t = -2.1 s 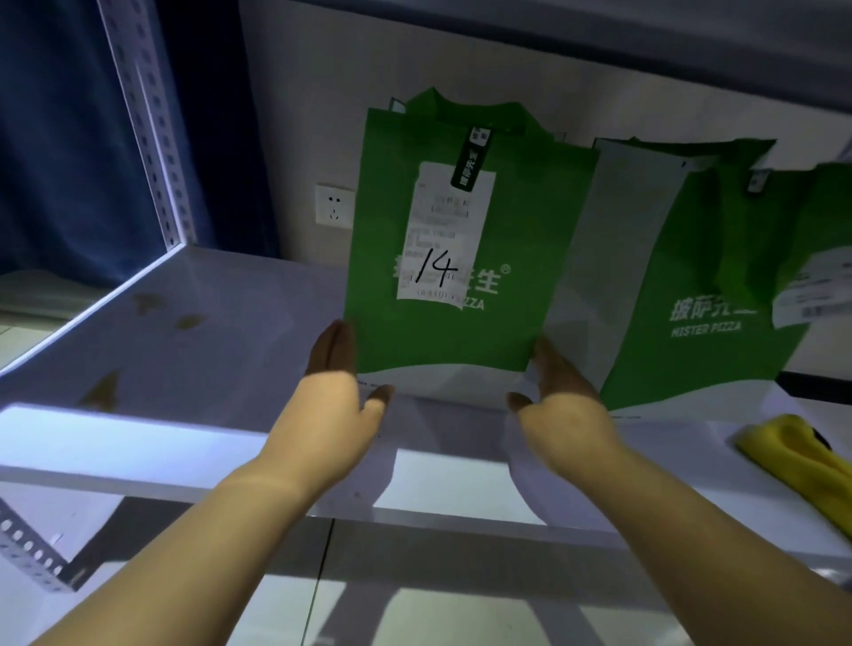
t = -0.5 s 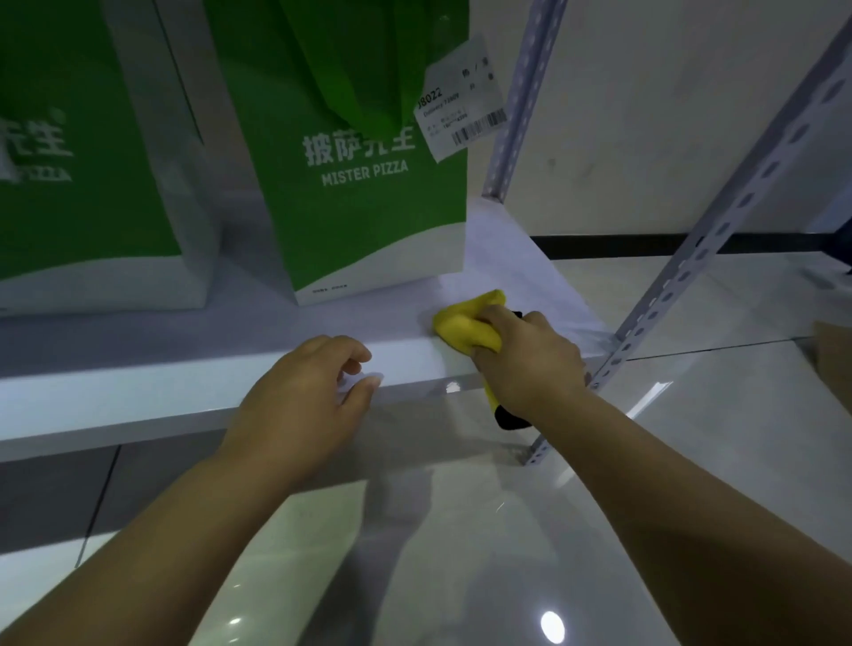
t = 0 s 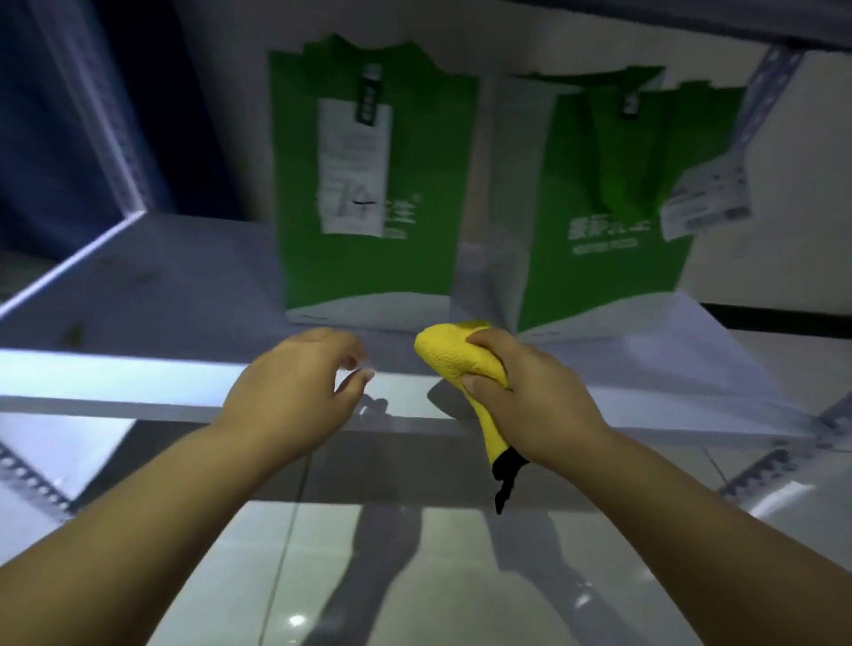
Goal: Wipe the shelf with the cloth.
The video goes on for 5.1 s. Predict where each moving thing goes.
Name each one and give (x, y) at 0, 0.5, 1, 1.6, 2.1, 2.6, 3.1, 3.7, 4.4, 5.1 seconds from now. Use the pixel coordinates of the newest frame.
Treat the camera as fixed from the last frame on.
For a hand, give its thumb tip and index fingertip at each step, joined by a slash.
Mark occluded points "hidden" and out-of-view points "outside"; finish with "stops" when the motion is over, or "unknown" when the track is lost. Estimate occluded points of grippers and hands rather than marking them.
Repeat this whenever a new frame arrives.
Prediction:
yellow cloth with black trim: (469, 376) (209, 333) (117, 330) (99, 308) (192, 291) (110, 290) (88, 263) (100, 307) (180, 324) outside
left hand: (370, 365)/(366, 355) (37, 383)/(31, 386) outside (19, 382)/outside (30, 340)/(25, 338) (42, 335)/(36, 337) (44, 336)/(38, 347) (44, 339)/(37, 350) (9, 379)/(18, 388) outside
right hand: (462, 371)/(461, 327) (161, 323)/(186, 306) (52, 318)/(79, 294) (74, 313)/(62, 292) (169, 294)/(163, 272) (94, 300)/(78, 277) (76, 269)/(69, 247) (83, 318)/(64, 291) (154, 347)/(159, 309) outside

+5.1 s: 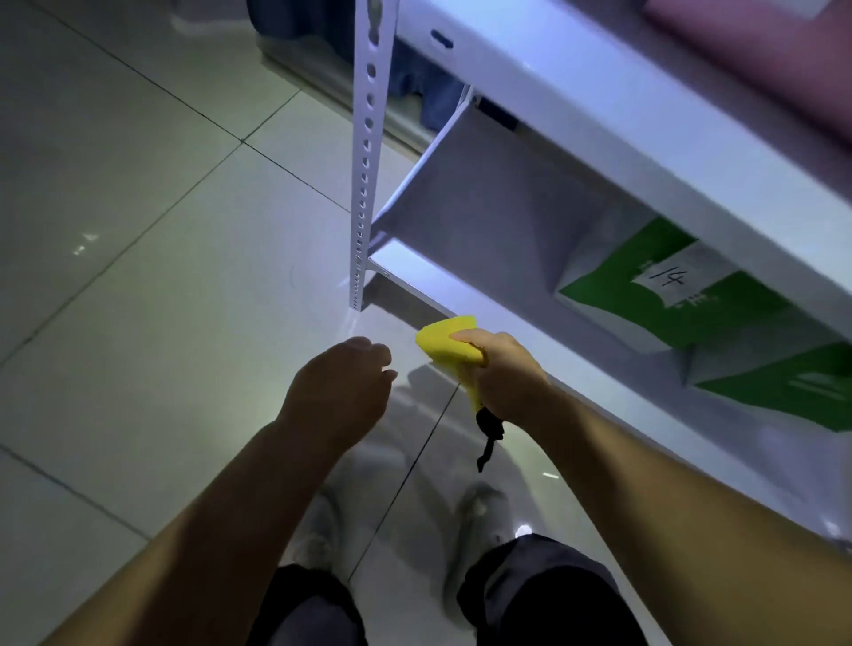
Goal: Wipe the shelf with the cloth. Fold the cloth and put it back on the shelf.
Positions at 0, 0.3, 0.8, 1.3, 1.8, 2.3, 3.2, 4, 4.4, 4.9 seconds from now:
yellow cloth with black trim: (455, 353) (500, 427) hidden hidden hidden hidden hidden hidden hidden hidden
left hand: (393, 361)/(387, 359) (423, 352)/(398, 312) unknown
right hand: (460, 364)/(446, 356) (507, 475)/(492, 377) unknown

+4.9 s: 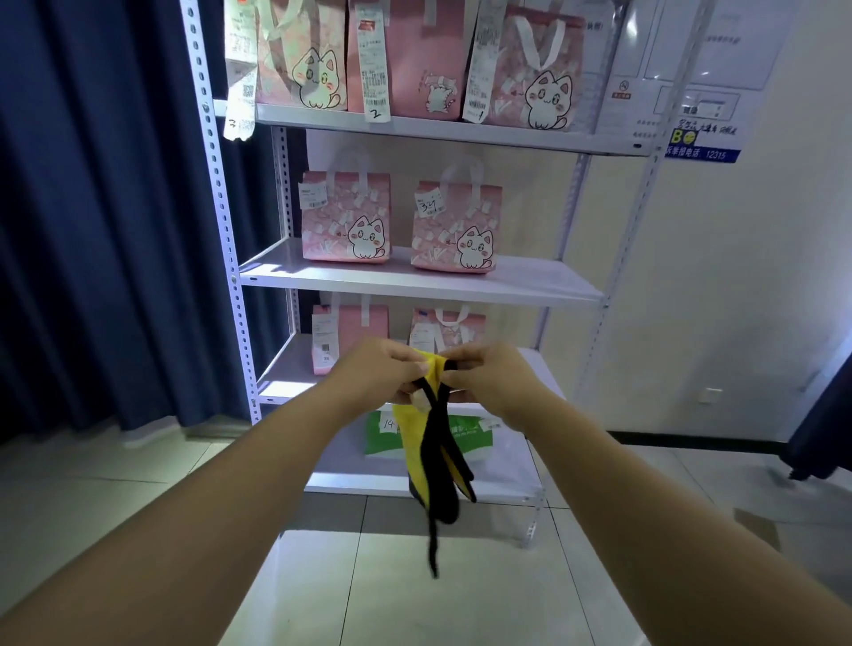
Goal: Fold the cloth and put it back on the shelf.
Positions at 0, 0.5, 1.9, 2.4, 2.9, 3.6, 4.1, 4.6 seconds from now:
yellow cloth with black trim: (433, 433) (428, 436) (476, 368) (544, 295) (550, 252) (544, 272) (542, 284) (553, 282)
left hand: (424, 366)/(431, 368) (400, 367)/(421, 361) (444, 313)/(436, 312) (516, 264)/(514, 260) (528, 223)/(527, 220) (526, 256)/(523, 254) (531, 265)/(530, 264) (535, 272)/(532, 267)
right hand: (446, 382)/(437, 370) (443, 373)/(427, 362) (539, 317)/(527, 323) (592, 269)/(585, 264) (591, 226)/(585, 225) (575, 264)/(571, 265) (559, 271)/(553, 263) (568, 286)/(570, 280)

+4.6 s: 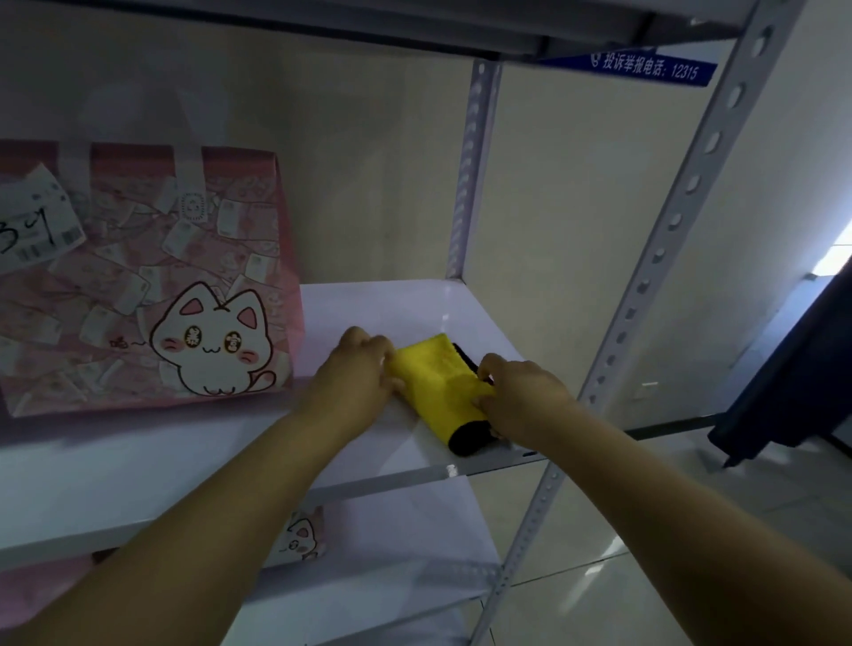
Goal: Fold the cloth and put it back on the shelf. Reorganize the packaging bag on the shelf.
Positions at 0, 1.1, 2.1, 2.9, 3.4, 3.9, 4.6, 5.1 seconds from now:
yellow cloth with black trim: (446, 390) (499, 401) stops
pink cat bag with receipt marked 1: outside outside outside outside outside hidden hidden (446, 321)
left hand: (400, 375)/(393, 355) (413, 358)/(410, 335) unknown
right hand: (481, 398)/(483, 375) (480, 332)/(481, 323) unknown

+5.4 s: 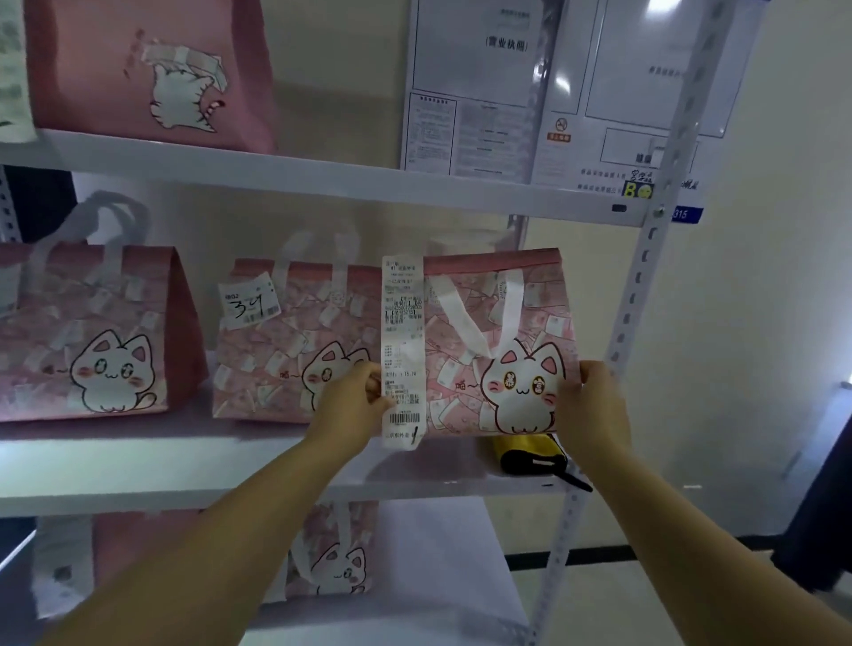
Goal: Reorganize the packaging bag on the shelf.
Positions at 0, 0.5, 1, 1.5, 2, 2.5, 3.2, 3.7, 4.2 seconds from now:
pink cat bag with receipt marked 1: (485, 346) (454, 344) (412, 350) (414, 367) stops
left hand: (391, 400)/(389, 380) (371, 387)/(372, 368) (324, 384)/(329, 365) (326, 407)/(324, 391) (294, 414)/(285, 385) outside outside outside outside
right hand: (569, 377)/(564, 373) (528, 373)/(525, 371) (483, 382)/(482, 380) (482, 402)/(482, 403) (475, 384)/(475, 375) (254, 318)/(253, 318) outside outside outside

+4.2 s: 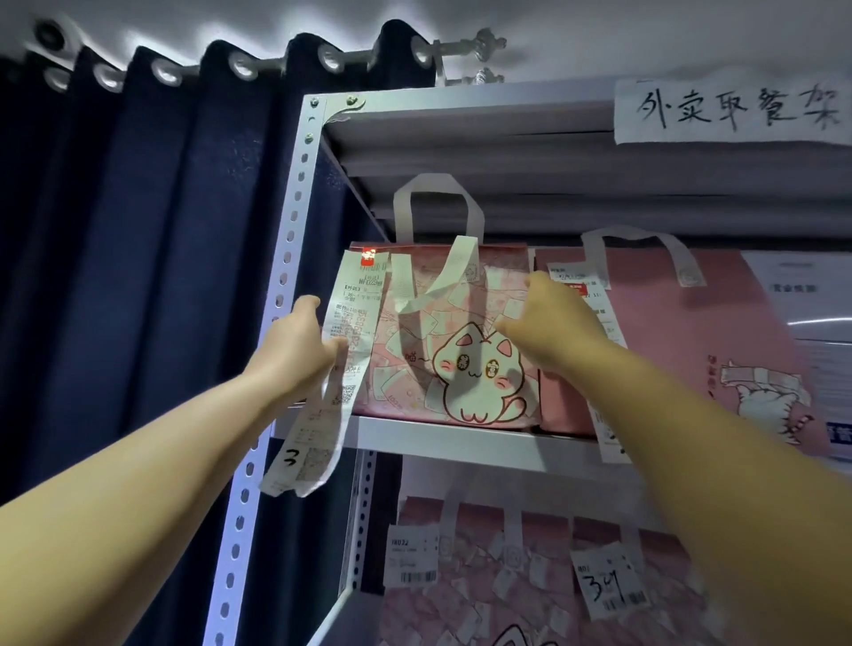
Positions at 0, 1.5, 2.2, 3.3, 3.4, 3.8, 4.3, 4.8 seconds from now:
pink cat bag with long receipt marked 3: (439, 337) (828, 202) outside outside outside stops
left hand: (343, 332)/(316, 296) (842, 95)/outside outside outside outside outside outside outside
right hand: (502, 318)/(521, 286) outside outside outside outside outside outside outside

